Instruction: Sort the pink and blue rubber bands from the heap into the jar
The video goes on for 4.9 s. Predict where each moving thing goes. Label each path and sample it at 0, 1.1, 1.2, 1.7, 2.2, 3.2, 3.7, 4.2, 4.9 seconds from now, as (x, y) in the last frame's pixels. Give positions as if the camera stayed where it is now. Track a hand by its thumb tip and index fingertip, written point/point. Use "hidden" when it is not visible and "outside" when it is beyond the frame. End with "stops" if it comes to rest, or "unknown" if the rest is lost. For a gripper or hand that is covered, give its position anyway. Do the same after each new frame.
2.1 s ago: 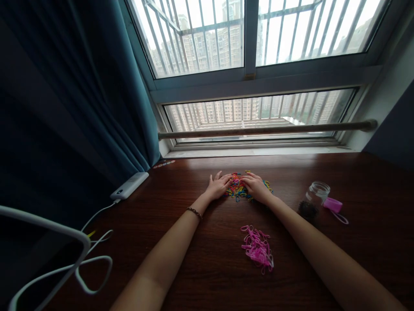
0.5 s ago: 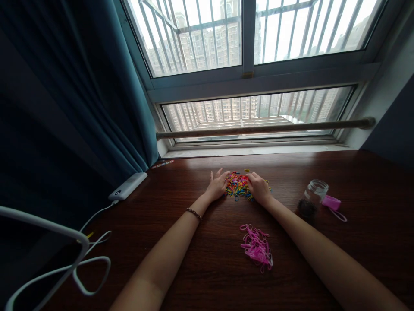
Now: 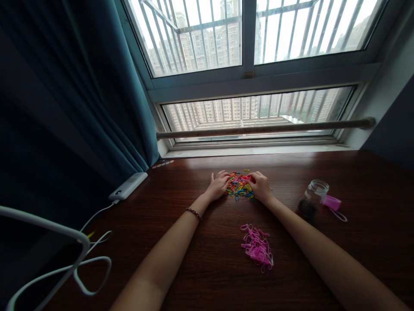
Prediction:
left hand: (230, 182)/(233, 180) (224, 179)/(226, 175) (223, 179)/(226, 173) (226, 178)/(226, 179) (225, 178)/(226, 174) (250, 222)/(240, 225) (247, 237)/(242, 232) (223, 183)/(230, 178) (221, 184)/(229, 181)

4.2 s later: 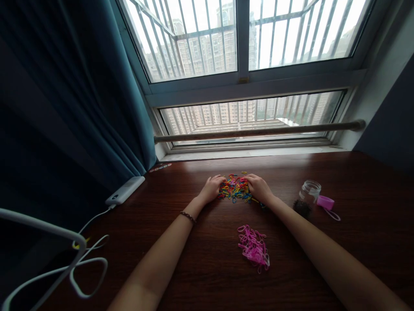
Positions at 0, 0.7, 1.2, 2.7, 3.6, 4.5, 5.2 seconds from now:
left hand: (220, 185)/(227, 180) (218, 186)/(227, 184) (218, 181)/(224, 179) (224, 180)/(224, 179) (246, 222)/(248, 220) (221, 178)/(221, 179) (220, 181)/(220, 182)
right hand: (248, 182)/(242, 180) (250, 180)/(244, 180) (249, 180)/(247, 180) (250, 178)/(247, 176) (247, 186)/(241, 187) (242, 205)/(238, 203) (251, 184)/(244, 182)

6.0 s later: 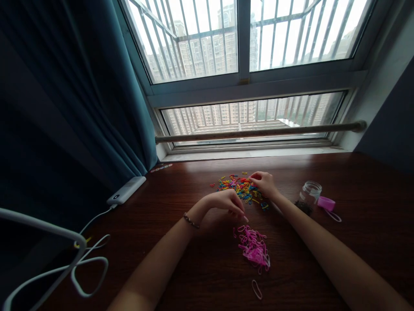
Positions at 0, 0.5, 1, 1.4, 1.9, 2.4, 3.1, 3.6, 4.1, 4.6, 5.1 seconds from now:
pink rubber band: hidden hidden hidden hidden hidden (222, 180) (217, 176) (252, 222) (275, 241) stops
left hand: (243, 216)/(244, 219) (229, 186)/(229, 191) (233, 188)/(238, 183) (230, 185)/(234, 183) (226, 181)/(225, 178) (224, 180)/(224, 180) (218, 176)/(220, 175) (250, 227)/(255, 226) (218, 185)/(219, 185) stops
right hand: (250, 178)/(250, 179) (247, 210)/(249, 209) (243, 184)/(243, 185) (240, 189)/(234, 185) (240, 188)/(235, 187) (243, 183)/(238, 183) (257, 218)/(252, 219) (246, 188)/(241, 188) (248, 186)/(244, 185) (246, 187)/(245, 188) (247, 184)/(246, 183)

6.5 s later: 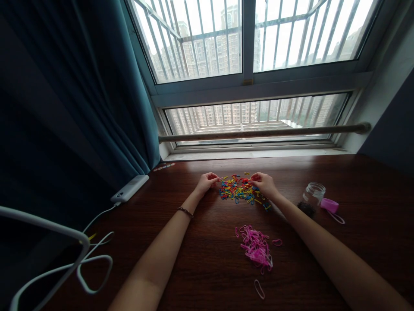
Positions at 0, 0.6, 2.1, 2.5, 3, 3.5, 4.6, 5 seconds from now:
pink rubber band: (217, 181) (218, 182) (234, 260) stops
left hand: (220, 178)/(218, 179) (220, 178)/(218, 179) (225, 178)/(225, 178) (224, 182)/(227, 180) (224, 183)/(225, 182) (224, 187)/(227, 182) (221, 179)/(220, 179) (219, 175)/(218, 176)
right hand: (251, 181)/(251, 180) (251, 178)/(251, 180) (249, 183)/(247, 185) (241, 184)/(234, 184) (233, 181)/(233, 182) (246, 182)/(246, 181) (251, 179)/(250, 181) (256, 221)/(253, 223)

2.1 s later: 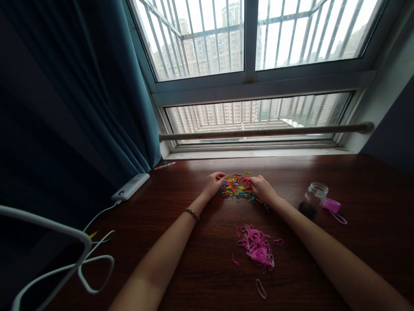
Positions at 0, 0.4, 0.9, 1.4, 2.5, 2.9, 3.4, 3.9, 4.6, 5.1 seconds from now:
left hand: (226, 177)/(226, 177) (225, 181)/(228, 180) (225, 182)/(226, 182) (225, 186)/(228, 181) (222, 178)/(221, 178) (220, 175)/(219, 175) (253, 228)/(255, 226) (242, 185)/(242, 189) (225, 177)/(226, 179) (229, 189)/(232, 179)
right hand: (251, 182)/(248, 184) (242, 184)/(235, 183) (234, 180)/(234, 181) (247, 182)/(247, 180) (252, 178)/(251, 181) (258, 221)/(254, 222) (250, 184)/(244, 184) (251, 185)/(247, 188) (251, 183)/(248, 183) (250, 200)/(248, 201)

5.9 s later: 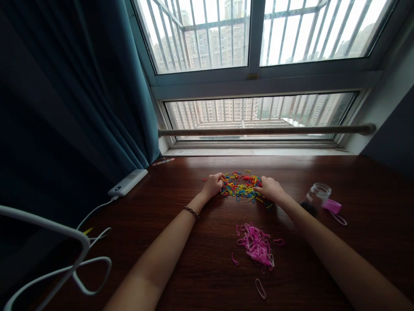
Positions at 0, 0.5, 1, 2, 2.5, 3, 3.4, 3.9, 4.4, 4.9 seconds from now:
left hand: (219, 181)/(224, 181) (217, 176)/(221, 170) (227, 180)/(228, 174) (225, 183)/(231, 186) (217, 177)/(221, 178) (217, 177)/(221, 177) (222, 180)/(227, 179) (213, 176)/(219, 172) (232, 184)/(235, 179) (224, 179)/(226, 178)
right hand: (256, 189)/(263, 184) (260, 175)/(256, 171) (257, 183)/(255, 182) (257, 180)/(257, 181) (251, 192)/(249, 191) (249, 191)/(248, 192) (256, 180)/(253, 180) (238, 196)/(232, 190) (241, 197)/(232, 193) (265, 173)/(260, 171)

